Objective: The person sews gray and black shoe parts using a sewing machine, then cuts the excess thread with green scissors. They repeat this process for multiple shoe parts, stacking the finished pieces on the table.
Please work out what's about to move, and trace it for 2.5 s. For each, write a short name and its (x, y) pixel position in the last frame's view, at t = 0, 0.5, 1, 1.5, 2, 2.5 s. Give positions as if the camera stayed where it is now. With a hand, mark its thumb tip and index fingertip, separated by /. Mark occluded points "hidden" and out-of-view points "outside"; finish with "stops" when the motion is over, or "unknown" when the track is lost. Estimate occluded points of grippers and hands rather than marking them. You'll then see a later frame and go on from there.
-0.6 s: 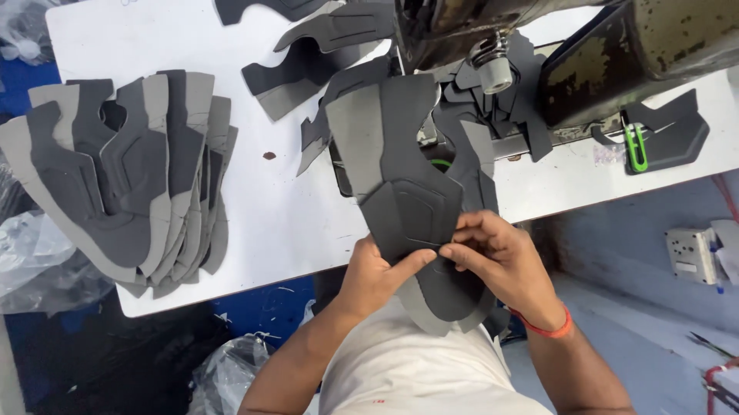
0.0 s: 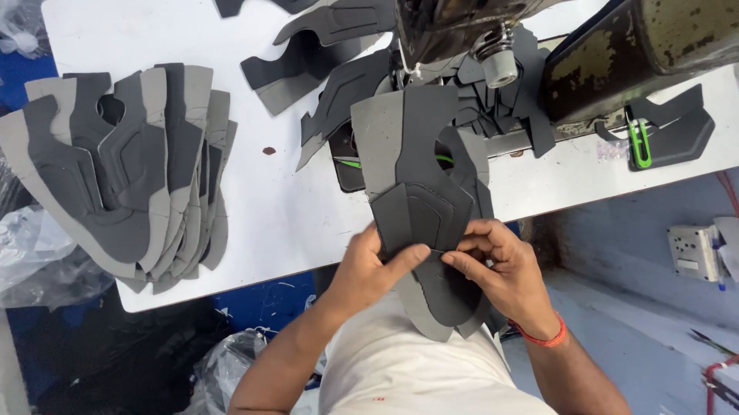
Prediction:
gray and black shoe upper with side panel: (421, 210) (423, 208) (432, 195) (429, 183) (426, 155) (416, 122)
left hand: (425, 253)/(421, 229) (397, 202)/(398, 199) (403, 187)/(406, 185) (402, 173)/(403, 177) (399, 141)/(399, 148) (389, 98)/(385, 117)
right hand: (451, 258)/(456, 233) (450, 250)/(454, 214) (462, 244)/(472, 191) (462, 235)/(473, 182) (466, 201)/(473, 149) (450, 173)/(460, 117)

